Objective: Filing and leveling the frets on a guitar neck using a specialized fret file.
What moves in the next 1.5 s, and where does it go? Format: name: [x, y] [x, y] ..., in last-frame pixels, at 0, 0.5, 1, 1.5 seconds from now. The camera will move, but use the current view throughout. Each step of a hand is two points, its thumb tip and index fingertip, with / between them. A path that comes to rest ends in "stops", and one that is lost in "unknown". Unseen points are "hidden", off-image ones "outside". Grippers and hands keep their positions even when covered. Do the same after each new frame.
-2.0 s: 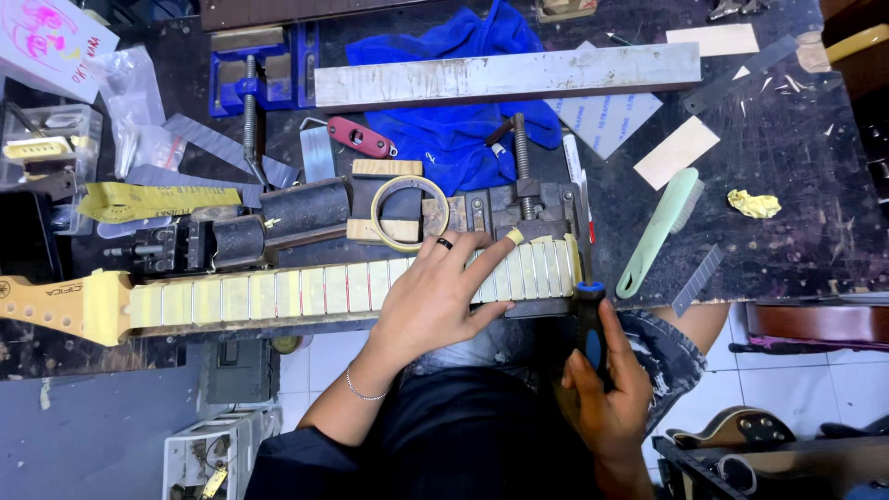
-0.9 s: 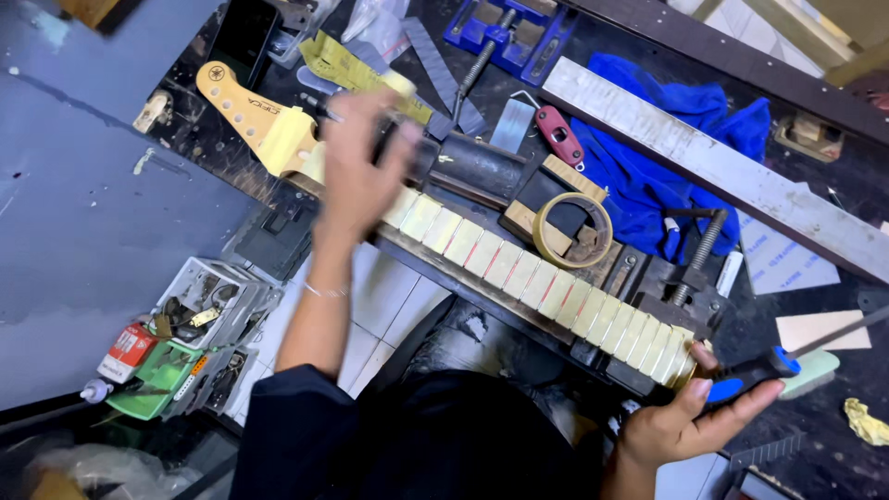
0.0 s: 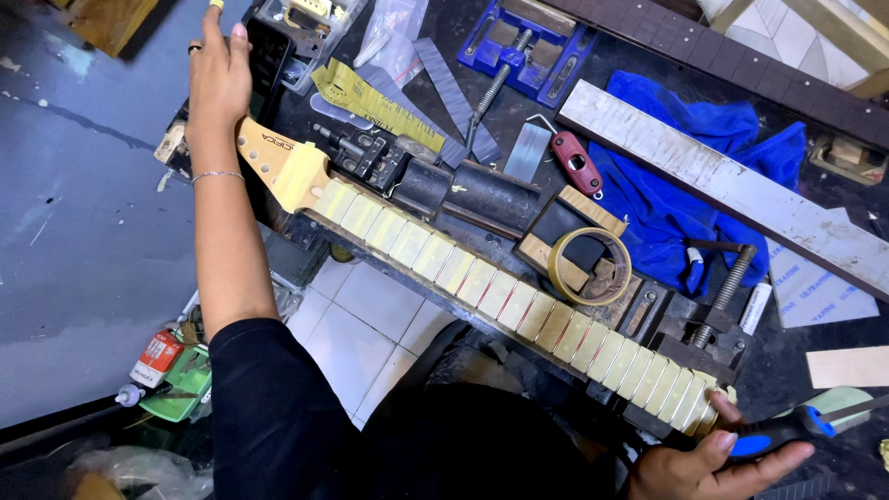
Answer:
left hand: [236, 29]/[219, 6] [231, 29]/[217, 11] [229, 30]/[222, 14] [181, 23]/[191, 20]

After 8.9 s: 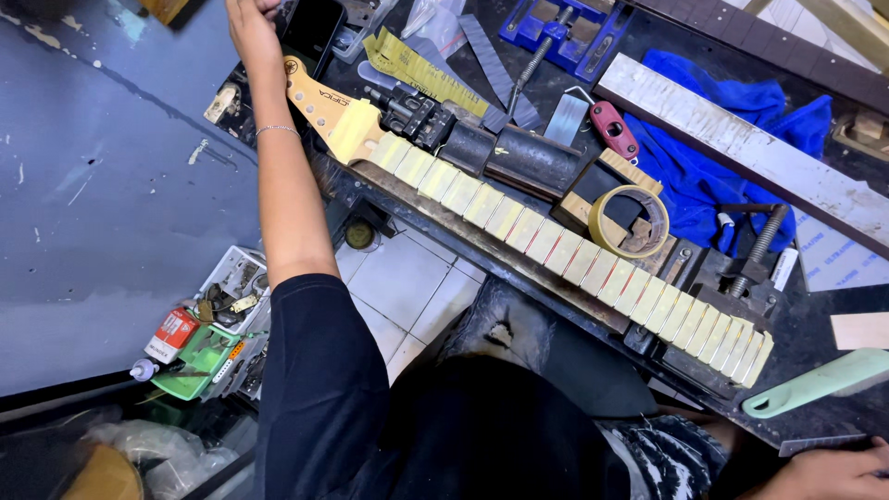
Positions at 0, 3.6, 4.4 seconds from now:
left hand: outside [268, 8]/[272, 11] [688, 327]/[710, 288]
right hand: outside/[870, 437] [870, 446]/[863, 434] outside

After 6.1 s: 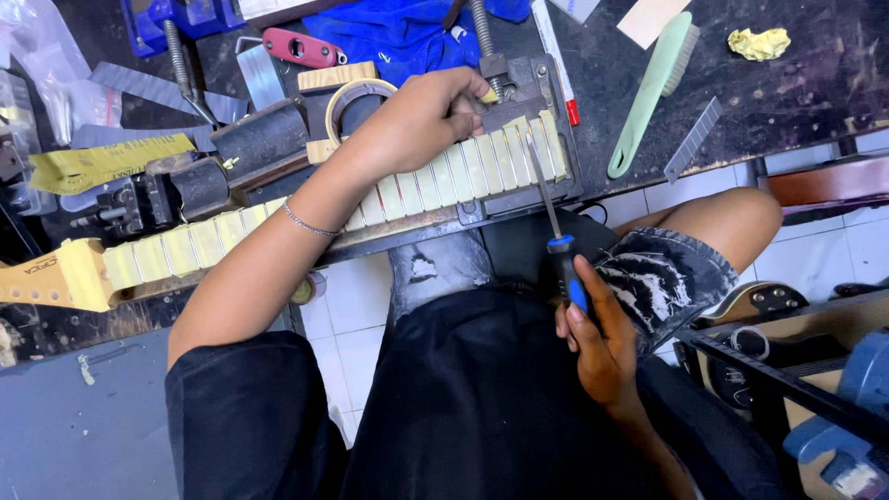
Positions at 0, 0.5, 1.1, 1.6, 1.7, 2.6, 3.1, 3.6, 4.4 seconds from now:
left hand: [471, 121]/[487, 106] [470, 119]/[478, 108] [460, 124]/[480, 113] [462, 118]/[468, 116] [465, 123]/[469, 100] [464, 122]/[461, 114] [464, 128]/[482, 94] [467, 132]/[460, 118] [460, 127]/[469, 125]

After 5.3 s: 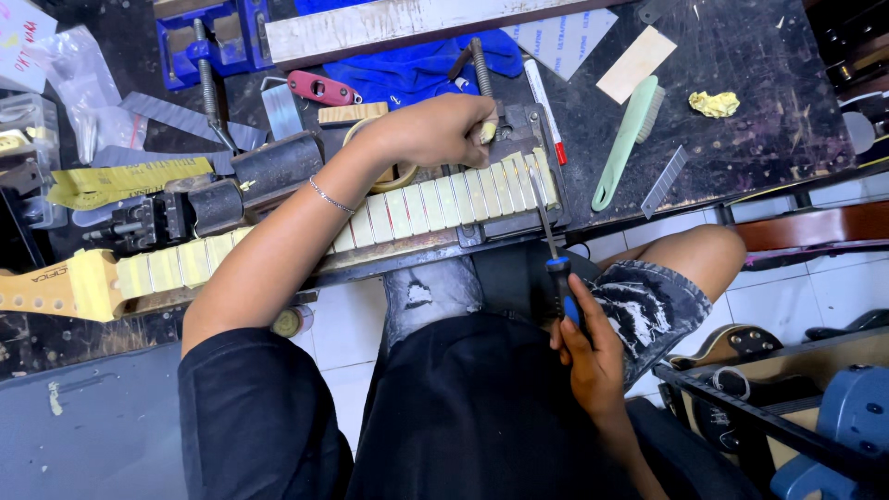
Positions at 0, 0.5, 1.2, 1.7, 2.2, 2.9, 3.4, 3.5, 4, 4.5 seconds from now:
fret file with blue and black handle: [557, 262] [557, 262] [556, 263] [561, 265] [551, 277] [548, 295] [539, 278] [542, 288] [533, 263] [550, 272]
left hand: [483, 164]/[471, 141] [484, 148]/[468, 136] [484, 164]/[471, 149] [480, 170]/[463, 156] [486, 199]/[472, 162] [496, 213]/[498, 201] [492, 213]/[505, 204] stops
right hand: [570, 322]/[573, 278] [568, 323]/[573, 278] [568, 323]/[571, 278] [572, 324]/[575, 280] [575, 335]/[570, 290] [561, 353]/[563, 315] [545, 332]/[546, 294] [546, 342]/[550, 303] [540, 316]/[545, 277] [565, 328]/[562, 284]

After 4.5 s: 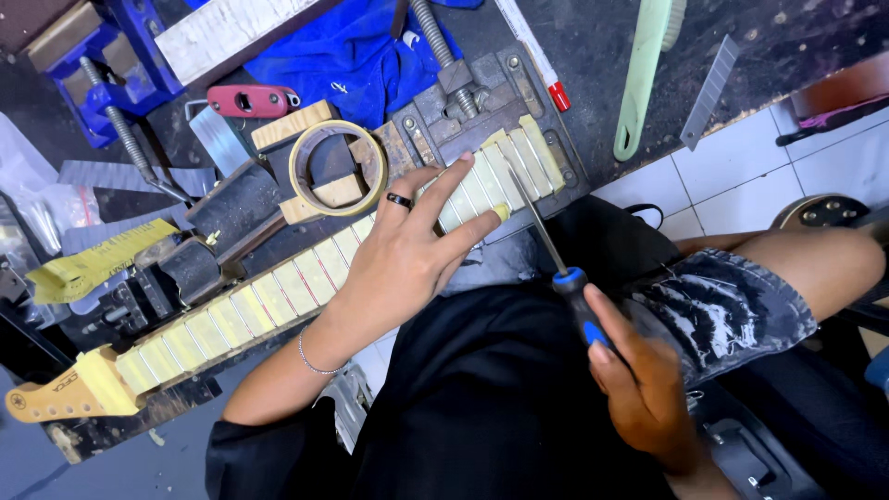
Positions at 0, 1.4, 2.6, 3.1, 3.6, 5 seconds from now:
fret file with blue and black handle: [567, 278] [562, 297] [564, 297] [564, 304] [566, 304] [559, 311]
left hand: [471, 228]/[491, 214] [471, 231]/[495, 215] [487, 232]/[465, 159] [493, 232]/[451, 149] [495, 232]/[454, 136] [469, 237]/[468, 209]
right hand: [597, 348]/[585, 290] [601, 355]/[583, 298] [587, 369]/[588, 297] [589, 377]/[587, 303] [590, 376]/[585, 303] [583, 383]/[579, 313]

